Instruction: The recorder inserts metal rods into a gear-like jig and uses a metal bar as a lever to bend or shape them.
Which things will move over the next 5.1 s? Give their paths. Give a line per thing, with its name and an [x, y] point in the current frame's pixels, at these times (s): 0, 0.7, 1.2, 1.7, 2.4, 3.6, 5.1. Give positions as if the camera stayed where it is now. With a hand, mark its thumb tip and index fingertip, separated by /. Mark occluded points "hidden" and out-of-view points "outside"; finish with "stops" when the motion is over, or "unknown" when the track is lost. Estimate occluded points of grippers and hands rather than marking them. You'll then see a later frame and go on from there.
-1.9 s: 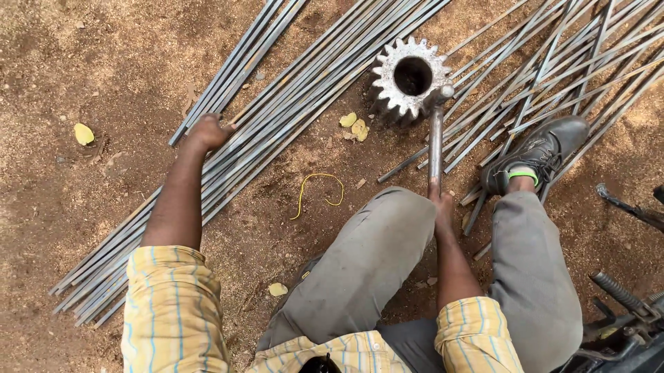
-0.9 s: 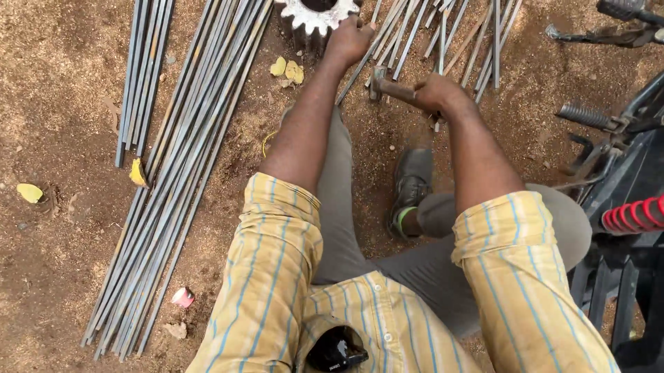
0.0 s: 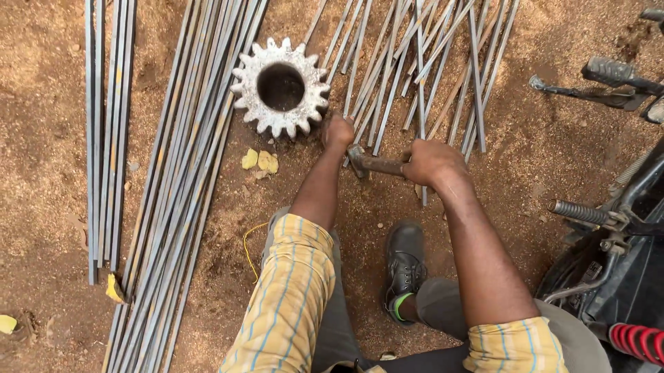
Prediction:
metal-handled hammer: [382, 166] [378, 175] [374, 185] [367, 183] hidden hidden [421, 130]
square steel rod: [357, 57] [259, 32] [263, 85] [332, 150] [578, 138] [392, 166] [299, 103]
left hand: [349, 122]/[335, 110] [219, 148]/[215, 162] [233, 247]/[233, 245] [333, 274]/[351, 278] [559, 172]/[644, 217] [377, 225]/[406, 189] [292, 206]/[298, 212]
right hand: [405, 173]/[404, 165] [381, 175]/[405, 178] [359, 194]/[398, 190] [357, 189]/[391, 191] [326, 209]/[340, 204] [387, 152]/[381, 146] [414, 180]/[394, 181]

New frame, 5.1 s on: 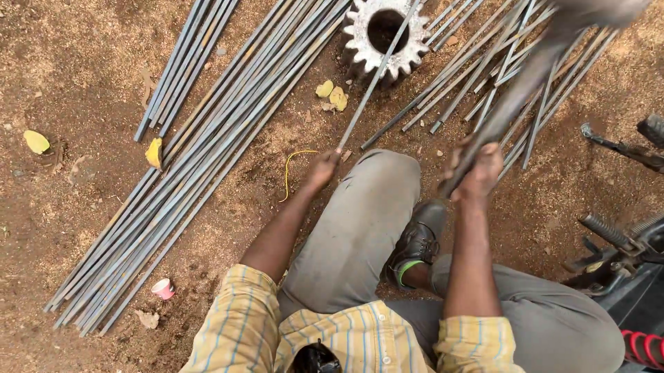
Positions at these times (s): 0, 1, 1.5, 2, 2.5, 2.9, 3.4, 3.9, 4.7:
metal-handled hammer: [514, 102] [534, 47] [415, 101] [410, 91] [418, 76] [533, 45] [412, 48] [468, 31] [404, 78]
square steel rod: [386, 60] [401, 37] [404, 22] [589, 20] [449, 45] [378, 40] [370, 48] [370, 44] [533, 25]
left hand: [339, 151]/[340, 161] [373, 97]/[373, 111] [372, 100]/[370, 107] [562, 34]/[613, 52] [425, 90]/[436, 119] [319, 150]/[319, 162] [314, 143]/[312, 157] [310, 146]/[314, 161] [516, 44]/[550, 57]
right hand: [488, 143]/[463, 144] [484, 93]/[465, 91] [419, 138]/[418, 151] [419, 132]/[417, 131] [420, 143]/[414, 150] [505, 91]/[471, 95] [419, 88]/[413, 106] [444, 83]/[432, 89] [403, 133]/[412, 122]

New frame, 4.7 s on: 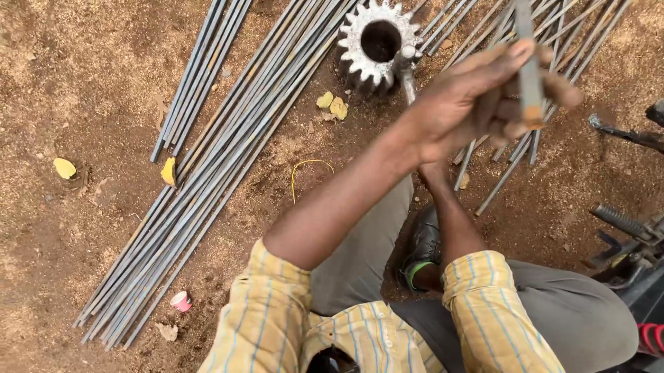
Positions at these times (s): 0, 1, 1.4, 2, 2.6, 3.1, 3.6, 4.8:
metal-handled hammer: [409, 88] [472, 68] [572, 49] [402, 96] [403, 93] [401, 93] [426, 82] [478, 14]
square steel rod: [525, 36] [375, 60] [373, 68] [368, 55] [558, 39] [570, 43] [375, 52] [333, 113]
left hand: [510, 55]/[546, 64] [331, 156]/[335, 163] [315, 164]/[321, 173] [319, 155]/[323, 167] [541, 65]/[586, 66] [542, 38]/[607, 43] [332, 141]/[332, 158] [252, 258]/[255, 268]
right hand: [412, 142]/[420, 129] [468, 106]/[445, 120] [514, 89]/[490, 66] [409, 134]/[414, 146] [412, 132]/[411, 141] [413, 132]/[413, 132] [431, 124]/[418, 143] [467, 43]/[449, 39]

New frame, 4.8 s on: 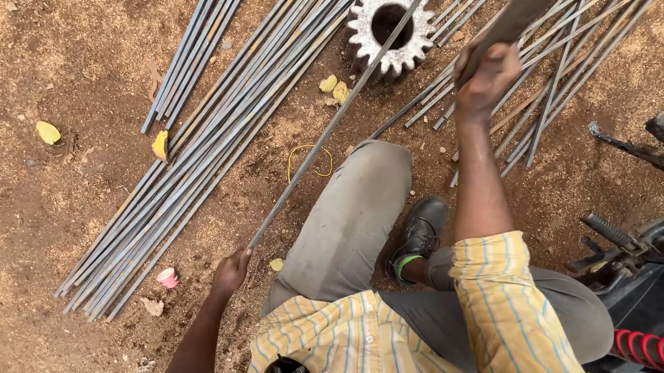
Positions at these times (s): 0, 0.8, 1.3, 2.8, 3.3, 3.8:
metal-handled hammer: [508, 26] [412, 99] [410, 95] [574, 49] [432, 84] [411, 74]
square steel rod: [342, 110] [397, 102] [609, 110] [345, 109] [345, 113] [420, 128]
left hand: [250, 248]/[251, 258] [380, 130]/[388, 144] [568, 59]/[613, 73] [274, 234]/[283, 246] [273, 233]/[278, 246] [415, 94]/[437, 90]
right hand: [495, 54]/[474, 47] [418, 133]/[417, 152] [426, 136]/[422, 139] [544, 80]/[518, 58] [431, 131]/[427, 139] [422, 137]/[423, 150]

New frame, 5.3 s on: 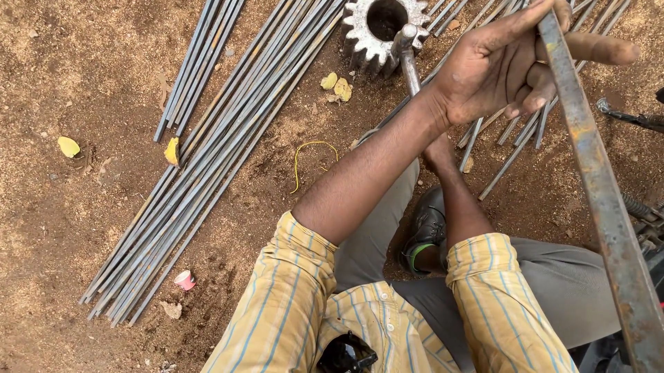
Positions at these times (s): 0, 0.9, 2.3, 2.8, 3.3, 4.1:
metal-handled hammer: [411, 73] [474, 47] outside outside [431, 50] [418, 36]
square steel rod: [569, 88] [335, 115] hidden hidden [315, 156] [491, 30]
left hand: [530, 1]/[570, 27] [269, 258]/[267, 280] unknown
right hand: [417, 122]/[421, 134] [462, 87]/[442, 102] [470, 11]/[448, 26] [437, 19]/[424, 39] [432, 88]/[426, 102] [430, 115]/[427, 129]

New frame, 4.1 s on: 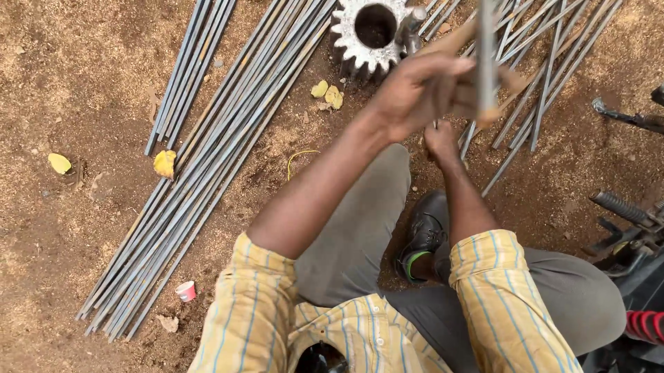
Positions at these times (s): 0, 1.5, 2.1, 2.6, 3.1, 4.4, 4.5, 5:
metal-handled hammer: [412, 44] [422, 86] [421, 85] [419, 94] [534, 26] [412, 104] [413, 110] [411, 98]
square steel rod: [486, 41] [410, 51] [373, 68] [400, 20] [392, 38] [388, 31] [398, 50] [624, 18]
left hand: [462, 58]/[485, 12] [389, 110]/[396, 122] [350, 127]/[339, 124] [381, 72]/[373, 61] [354, 114]/[352, 130] [371, 85]/[371, 81] [405, 45]/[405, 32] [575, 3]/outside
right hand: [427, 121]/[425, 135] [423, 129]/[420, 141] [425, 129]/[423, 144] [421, 141]/[415, 147] [487, 87]/[464, 86] [418, 143]/[416, 155] [418, 147]/[415, 160] [421, 146]/[425, 142]

